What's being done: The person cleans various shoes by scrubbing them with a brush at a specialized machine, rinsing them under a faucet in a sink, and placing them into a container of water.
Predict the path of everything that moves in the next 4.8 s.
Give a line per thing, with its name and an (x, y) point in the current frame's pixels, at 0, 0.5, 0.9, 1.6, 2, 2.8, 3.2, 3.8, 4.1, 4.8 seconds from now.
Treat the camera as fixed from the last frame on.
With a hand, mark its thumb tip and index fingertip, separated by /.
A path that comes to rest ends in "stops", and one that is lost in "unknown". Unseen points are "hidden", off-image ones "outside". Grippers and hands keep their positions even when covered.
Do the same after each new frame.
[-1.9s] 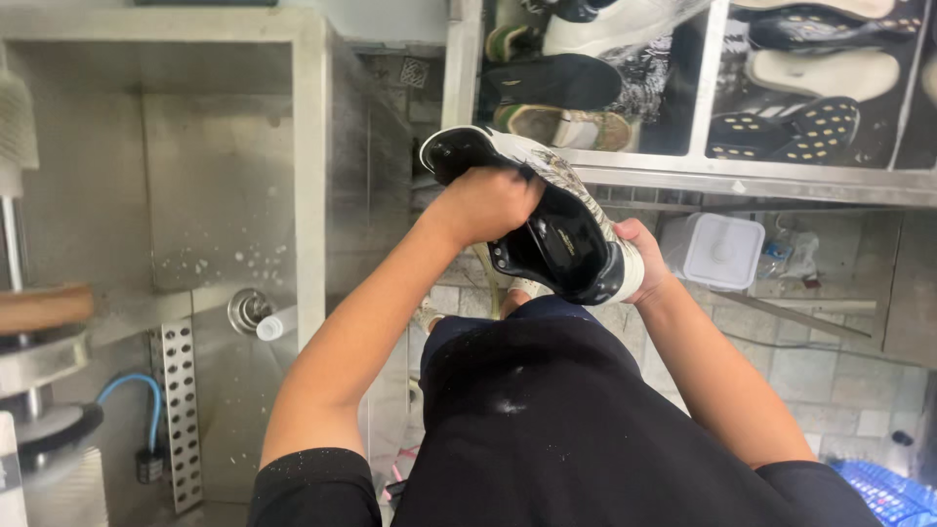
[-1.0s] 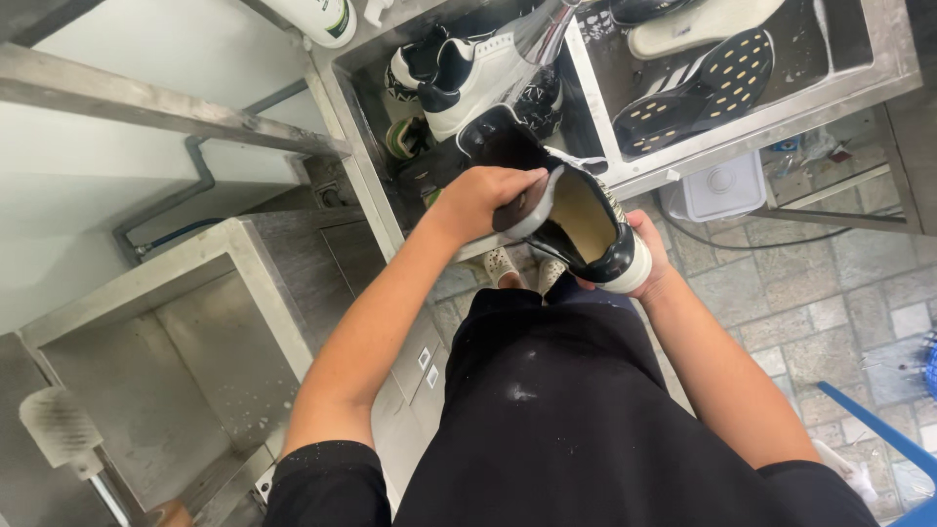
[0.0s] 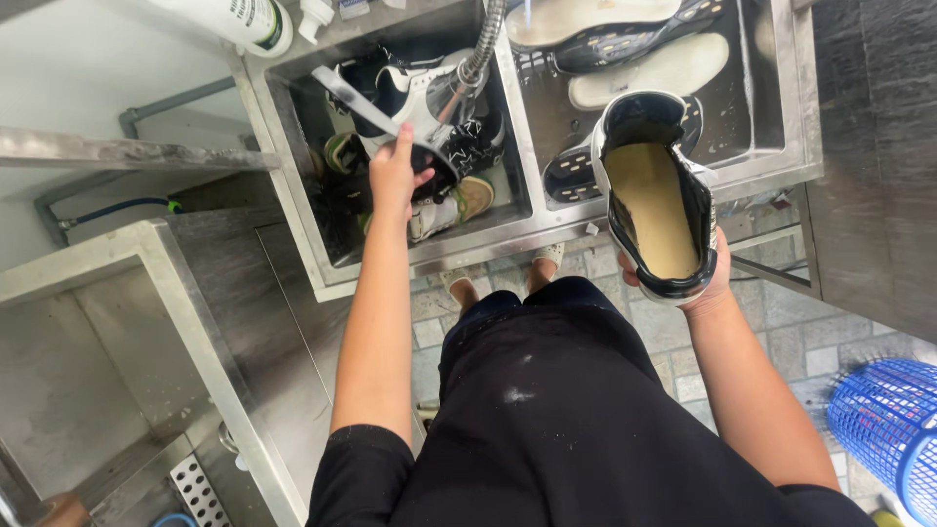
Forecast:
white sneaker with gold sunburst pattern: (654, 198) (672, 205) (646, 208) (580, 202) (548, 196) (519, 208) (533, 219) (532, 235) (550, 235) (563, 241)
gray and black insole: (384, 124) (443, 49) (443, 49) (443, 49) (443, 49) (443, 49) (443, 49) hidden hidden hidden
left hand: (406, 126)/(420, 142) (462, 165)/(461, 141) (417, 94)/(435, 90) (551, 217)/(546, 172) (518, 198)/(508, 163) (502, 211)/(455, 152) (520, 216)/(489, 169) (516, 213)/(487, 178) (531, 222)/(505, 183) (529, 205)/(516, 184)
right hand: (701, 209)/(643, 215) (721, 236)/(673, 216) (705, 233)/(662, 219) (636, 234)/(592, 215) (593, 228)/(562, 191) (558, 266)/(543, 174) (580, 280)/(570, 171) (582, 291)/(560, 184) (604, 289)/(565, 180) (617, 280)/(567, 179)

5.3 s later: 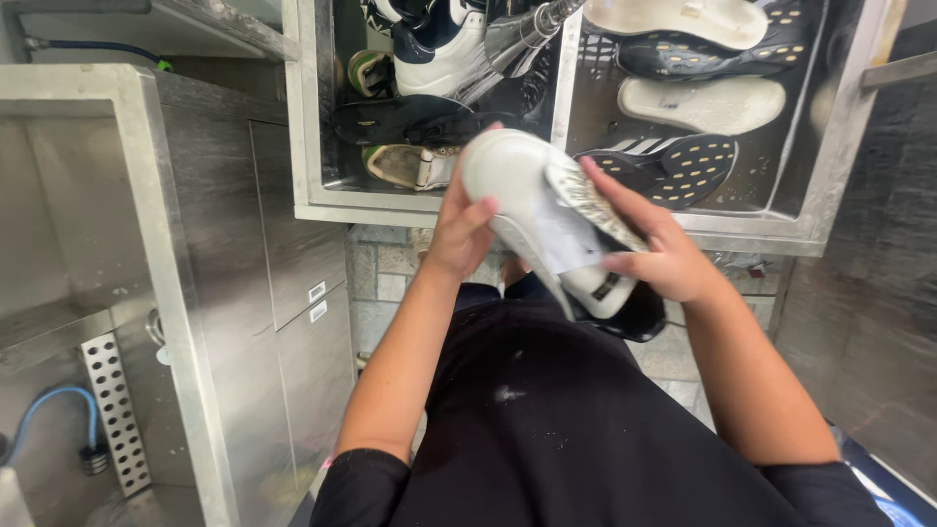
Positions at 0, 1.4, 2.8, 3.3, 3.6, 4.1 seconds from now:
white sneaker with gold sunburst pattern: (556, 227) (89, 489) (50, 508) outside (51, 438) (250, 298)
left hand: (497, 200)/(498, 129) (79, 494)/(75, 462) outside/(35, 485) outside outside (121, 347)/(120, 294)
right hand: (613, 266)/(589, 165) (75, 520)/(49, 474) (88, 486)/(37, 475) (47, 452)/(73, 416) (156, 443)/(169, 432) (320, 334)/(350, 345)

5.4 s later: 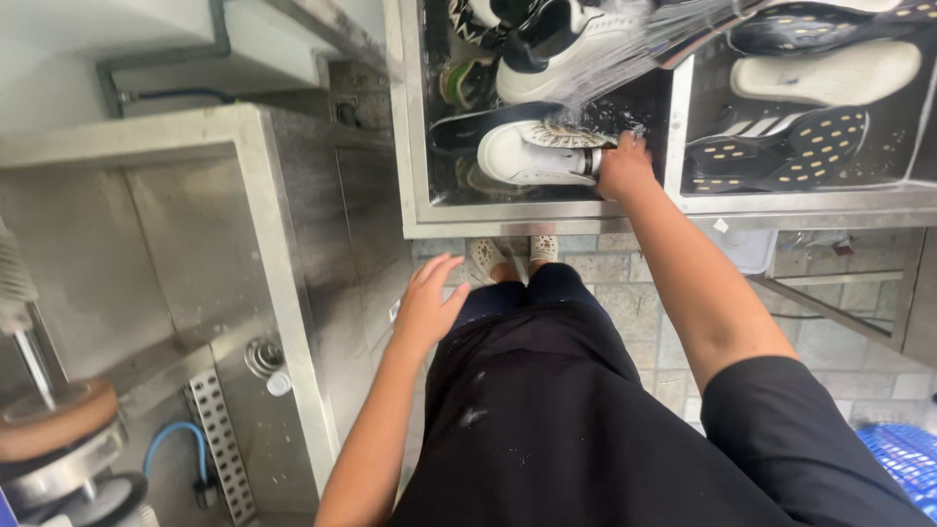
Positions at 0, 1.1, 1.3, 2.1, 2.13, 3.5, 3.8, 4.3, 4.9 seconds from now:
white sneaker with gold sunburst pattern: (545, 154) (542, 165) (572, 157) (550, 170) stops
white sneaker with black heel and gold pattern: (564, 56) (564, 56) (564, 56) (545, 60) (546, 59) (577, 50) (575, 54) (563, 47) (554, 39)
black sports shoe with white stripes: (776, 148) (812, 139) (822, 135) (800, 121) stops
left hand: (466, 288)/(458, 257) (573, 199)/(578, 140) (613, 174)/(598, 96) (584, 171)/(567, 101) (584, 170)/(568, 108) (545, 141)/(530, 80) (521, 181)/(496, 137) (517, 163)/(502, 125) (410, 365)/(400, 360)
right hand: (603, 191)/(612, 164) (775, 169)/(808, 120) (776, 165)/(802, 113) (622, 139)/(638, 78) (619, 128)/(639, 74) (599, 131)/(611, 111) (589, 134)/(604, 97) (554, 135)/(571, 68) (553, 137)/(581, 100)

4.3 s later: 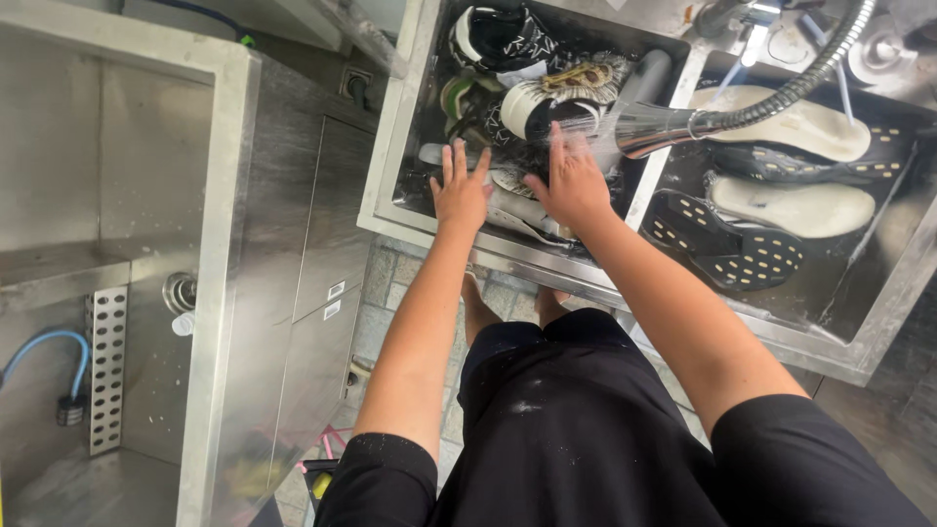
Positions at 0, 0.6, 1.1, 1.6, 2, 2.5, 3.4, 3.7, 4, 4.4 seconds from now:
black sports shoe with white stripes: (723, 242) (723, 242) hidden hidden hidden hidden (703, 263) (711, 247) (775, 234) (910, 255)
white plastic drain pipe: (183, 324) (183, 324) (178, 330) (169, 324) (135, 311) (179, 283) (190, 276) stops
left hand: (489, 192)/(486, 153) (317, 352)/(309, 343) (198, 342)/(155, 329) (175, 321)/(165, 317) (116, 298)/(134, 296) (192, 288)/(165, 277) (172, 282)/(127, 279) (312, 285)/(277, 266) (386, 274)/(362, 247) (458, 271)/(450, 248)
right hand: (526, 179)/(560, 124) (530, 180)/(568, 155) (522, 195)/(569, 170) (459, 241)/(485, 211) (405, 250)/(411, 231) (222, 287)/(207, 266) (662, 269)/(718, 231) (662, 255)/(702, 206) (741, 256)/(817, 226) outside

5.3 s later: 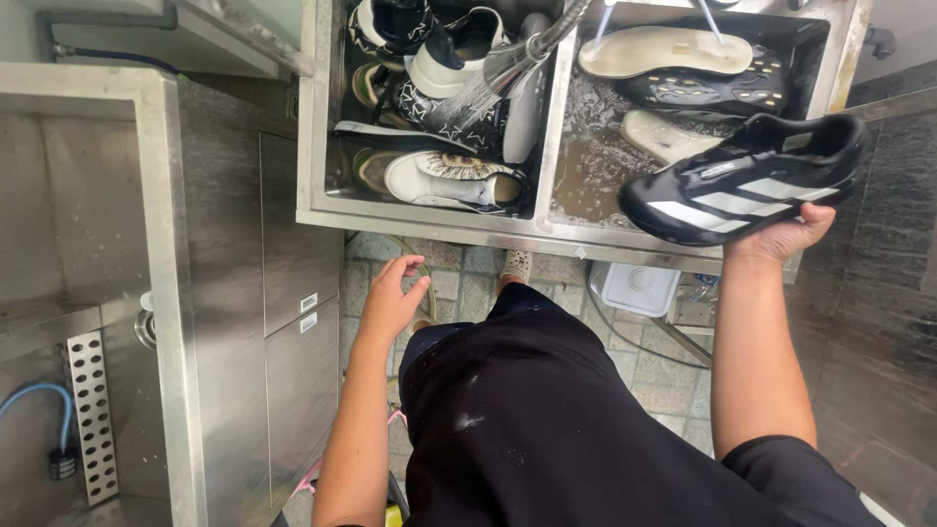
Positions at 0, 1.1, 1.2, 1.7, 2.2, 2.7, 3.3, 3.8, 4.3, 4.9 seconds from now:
black sports shoe with white stripes: (744, 181) outside outside outside (78, 526) (113, 520) (115, 524) (124, 518) (99, 521) (102, 519)
left hand: (428, 281)/(421, 260) outside outside outside outside/(74, 506) (110, 511)/(119, 483) (116, 511)/(114, 484) (112, 501)/(118, 474) (96, 518)/(106, 491) (109, 495)/(119, 471)
right hand: (817, 199)/(804, 145) outside/(19, 479) outside/(37, 482) (57, 504)/(75, 478) outside/(48, 517) outside outside outside outside outside

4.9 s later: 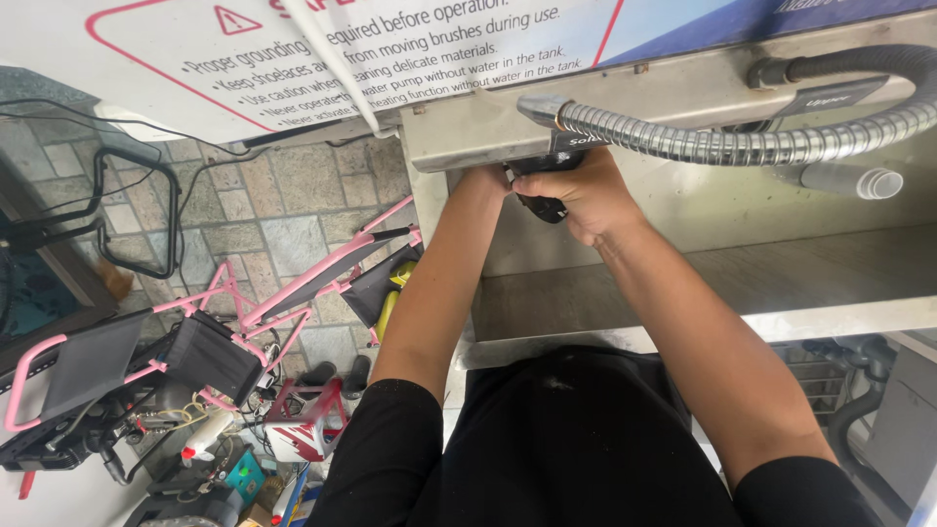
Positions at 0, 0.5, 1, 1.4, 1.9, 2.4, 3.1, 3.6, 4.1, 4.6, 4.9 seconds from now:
black sports shoe with white stripes: (545, 179) (554, 171) (603, 230) (621, 251) (690, 270) outside outside outside outside outside outside
left hand: (489, 99)/(518, 97) (469, 97)/(488, 84) (464, 182)/(494, 157) (500, 192)/(500, 162) (589, 255)/(599, 171) outside/(909, 131) outside (896, 38)/(900, 42) (907, 28)/(905, 25) (901, 62)/(912, 50) (905, 16)/(909, 16)
right hand: (520, 183)/(529, 148) (538, 223)/(583, 125) (646, 340)/(637, 262) (711, 327)/(728, 253) (799, 295)/(718, 309) outside outside outside outside outside outside

